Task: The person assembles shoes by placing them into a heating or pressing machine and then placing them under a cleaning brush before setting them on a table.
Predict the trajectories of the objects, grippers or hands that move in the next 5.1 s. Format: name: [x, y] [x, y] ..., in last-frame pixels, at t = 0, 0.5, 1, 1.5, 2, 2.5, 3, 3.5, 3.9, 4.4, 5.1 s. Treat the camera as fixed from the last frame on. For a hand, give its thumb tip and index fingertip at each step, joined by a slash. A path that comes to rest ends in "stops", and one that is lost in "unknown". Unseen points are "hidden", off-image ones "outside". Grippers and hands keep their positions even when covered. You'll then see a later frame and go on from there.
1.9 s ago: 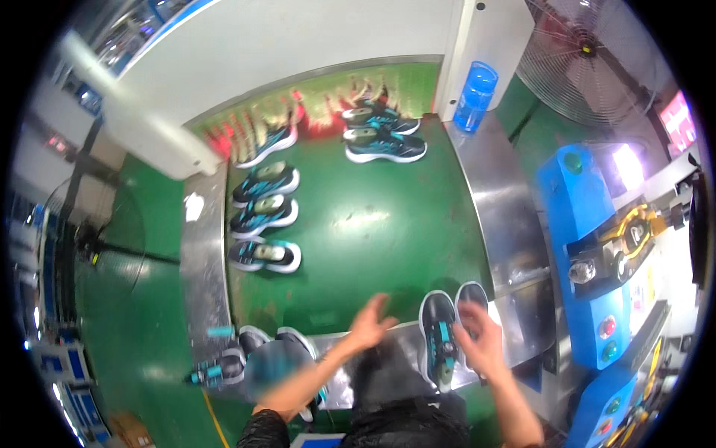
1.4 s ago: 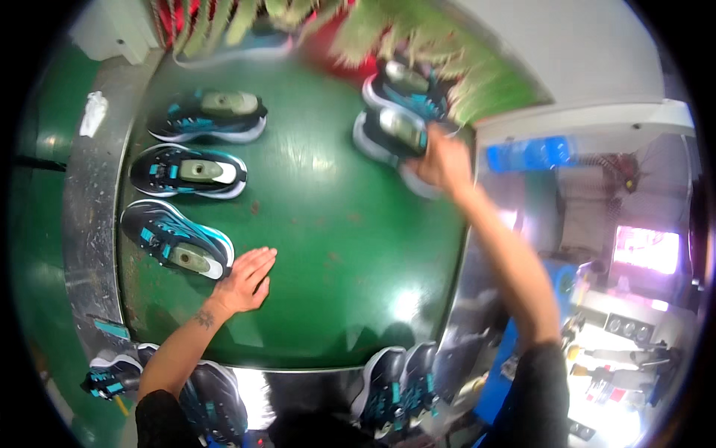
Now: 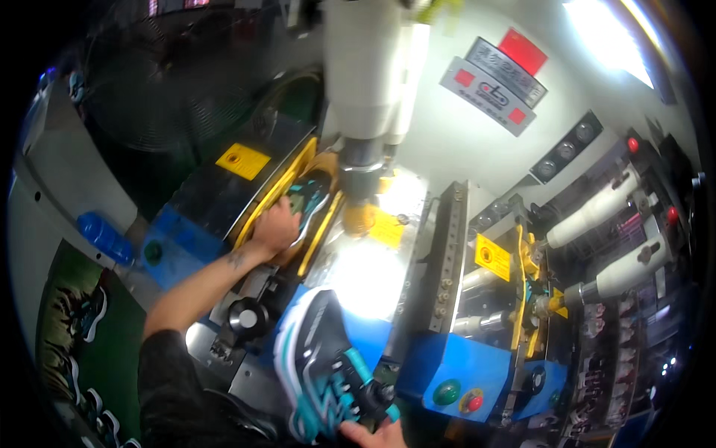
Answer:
black and teal sneaker: [327, 370] [327, 226] [329, 211] [302, 189] [302, 189] hidden hidden hidden hidden hidden hidden
black and teal sneaker: [304, 205] [163, 282] [152, 358] [198, 419] outside outside hidden hidden hidden hidden hidden
left hand: [300, 215]/[286, 207] [132, 332]/[136, 316] [167, 412]/[157, 404] outside/[189, 430] outside outside outside unknown
right hand: [341, 426]/[356, 393] [321, 200]/[309, 207] [302, 199]/[331, 194] [333, 401]/[352, 354] outside/[290, 425] outside outside/[247, 441] unknown

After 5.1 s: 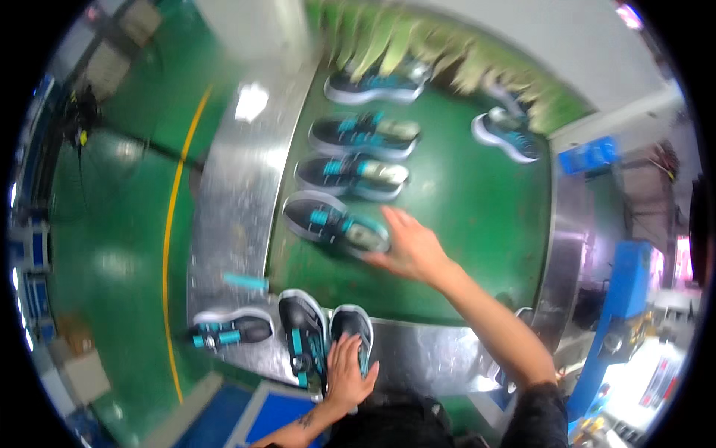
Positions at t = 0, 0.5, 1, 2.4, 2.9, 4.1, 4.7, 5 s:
black and teal sneaker: [336, 225] [403, 293] outside outside [551, 439] hidden hidden hidden
black and teal sneaker: hidden hidden outside outside [536, 441] [530, 407] [537, 415] [537, 415]
black and teal sneaker: [506, 136] [506, 136] [506, 136] [506, 136] [506, 136] [506, 136] [506, 136] [600, 207]
left hand: [372, 357]/[367, 341] [373, 353]/[365, 330] [522, 440]/[536, 405] outside [521, 439]/[519, 423] [503, 395]/[503, 372] [493, 301]/[506, 278] [499, 280]/[520, 260]
right hand: [382, 255]/[398, 212] [411, 312]/[426, 306] outside/[535, 439] outside [553, 439]/[552, 444] outside [616, 276]/[635, 237] [624, 230]/[636, 214]

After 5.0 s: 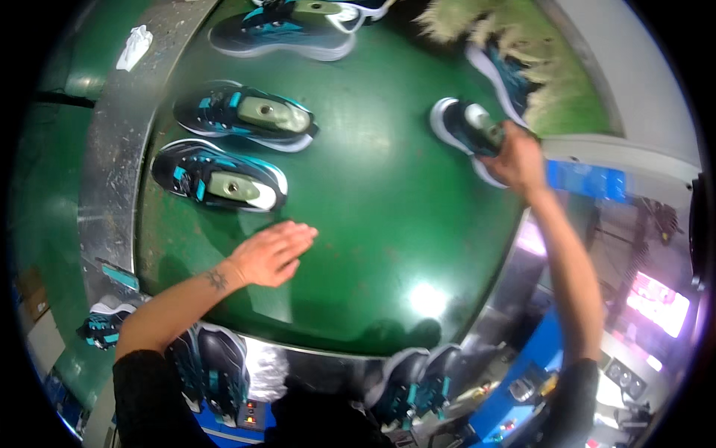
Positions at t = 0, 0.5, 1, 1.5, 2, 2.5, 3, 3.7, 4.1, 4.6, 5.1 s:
black and teal sneaker: outside outside outside [579, 371] [558, 303] [515, 329] [511, 419] outside outside outside hidden
black and teal sneaker: [394, 386] [394, 386] [394, 386] [394, 386] [394, 386] [394, 386] [394, 386] [394, 386] [404, 393] outside outside
black and teal sneaker: [472, 137] [399, 407] [480, 440] [505, 420] [572, 363] [570, 350] [574, 388] [574, 388] hidden hidden hidden
left hand: [292, 258]/[307, 237] [403, 427]/[402, 395] [497, 444]/[506, 424] [571, 344]/[577, 332] [541, 307]/[537, 279] [456, 362]/[457, 341] [469, 430]/[471, 398] outside outside outside outside
right hand: [480, 166]/[498, 142] outside outside outside/[497, 439] [580, 363]/[574, 359] [573, 343]/[573, 352] [481, 437]/[506, 433] outside [389, 408]/[413, 403] outside outside

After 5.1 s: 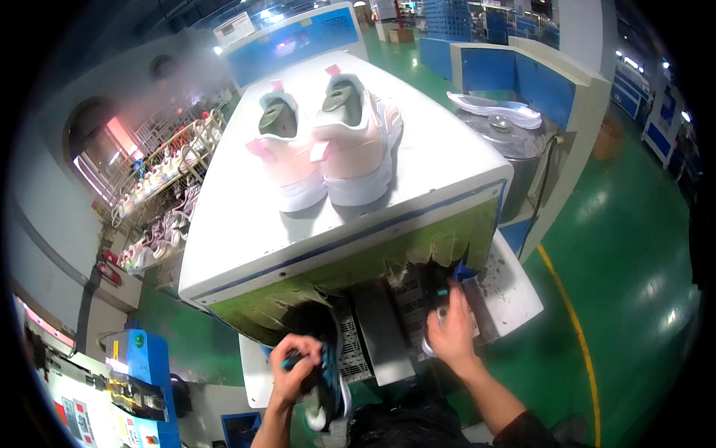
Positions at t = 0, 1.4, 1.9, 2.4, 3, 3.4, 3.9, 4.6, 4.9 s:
black and teal sneaker: hidden hidden hidden [123, 380] [143, 376] [130, 413] outside outside outside
black and teal sneaker: hidden hidden hidden [173, 405] [180, 323] [133, 361] [141, 373] stops
left hand: [313, 362]/[307, 354] outside unknown
right hand: [436, 315]/[454, 282] outside unknown

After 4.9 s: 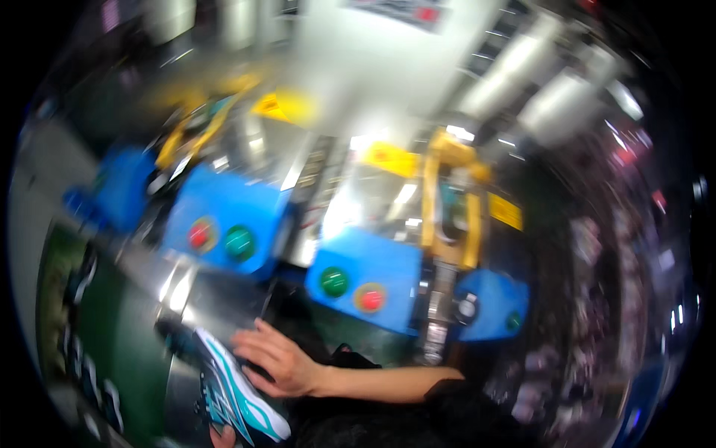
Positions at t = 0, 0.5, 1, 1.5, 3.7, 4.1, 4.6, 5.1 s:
black and teal sneaker: [237, 392] [185, 381] [178, 358] stops
black and teal sneaker: hidden hidden hidden hidden [115, 291] [129, 258] [157, 310] [192, 428]
black and teal sneaker: [79, 266] [79, 266] [79, 266] [83, 280] [232, 123] [240, 119] [212, 128] [212, 128]
left hand: [231, 436]/[226, 421] [210, 385]/[186, 388] [138, 365]/[126, 355] [137, 384]/[129, 374] [108, 326]/[101, 318] [119, 302]/[120, 297] [140, 358]/[136, 345] [183, 429]/[172, 403]
right hand: [253, 368]/[241, 349] [213, 396]/[211, 394] [89, 322]/[84, 300] [86, 274]/[81, 260] [234, 120]/[256, 107] [232, 123]/[257, 114] [229, 304]/[246, 250] [228, 399]/[227, 400]

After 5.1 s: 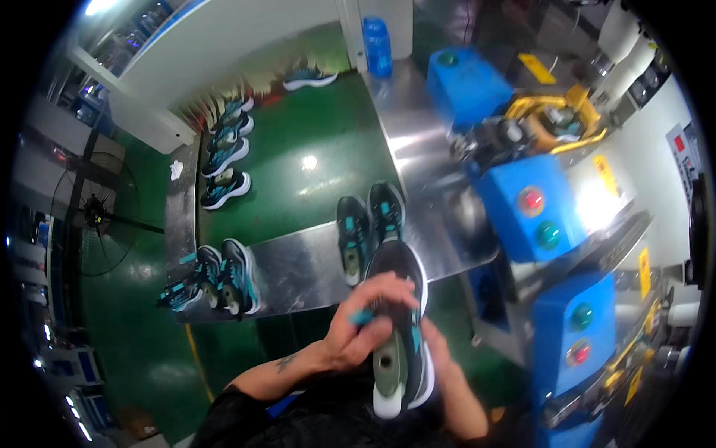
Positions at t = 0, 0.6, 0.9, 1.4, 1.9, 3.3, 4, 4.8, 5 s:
black and teal sneaker: [352, 237] [358, 245] [376, 347] outside hidden hidden hidden hidden hidden
black and teal sneaker: [397, 325] [277, 242] [309, 310] outside hidden hidden hidden hidden hidden
black and teal sneaker: hidden hidden hidden hidden hidden hidden [635, 352] [623, 332] [650, 368]
black and teal sneaker: [226, 189] [226, 189] hidden hidden hidden [343, 189] [536, 379] [544, 439] [611, 394]
left hand: [385, 319]/[397, 286] [247, 205]/[271, 209] [301, 232]/[321, 250] outside outside [277, 201]/[280, 192] [503, 369]/[523, 323] [621, 337]/[623, 321] [617, 356]/[615, 321]
right hand: [415, 317]/[392, 311] [357, 253]/[386, 251] [349, 363]/[394, 367] outside outside [360, 223]/[378, 217] [517, 403]/[520, 386] outside [597, 412]/[595, 404]

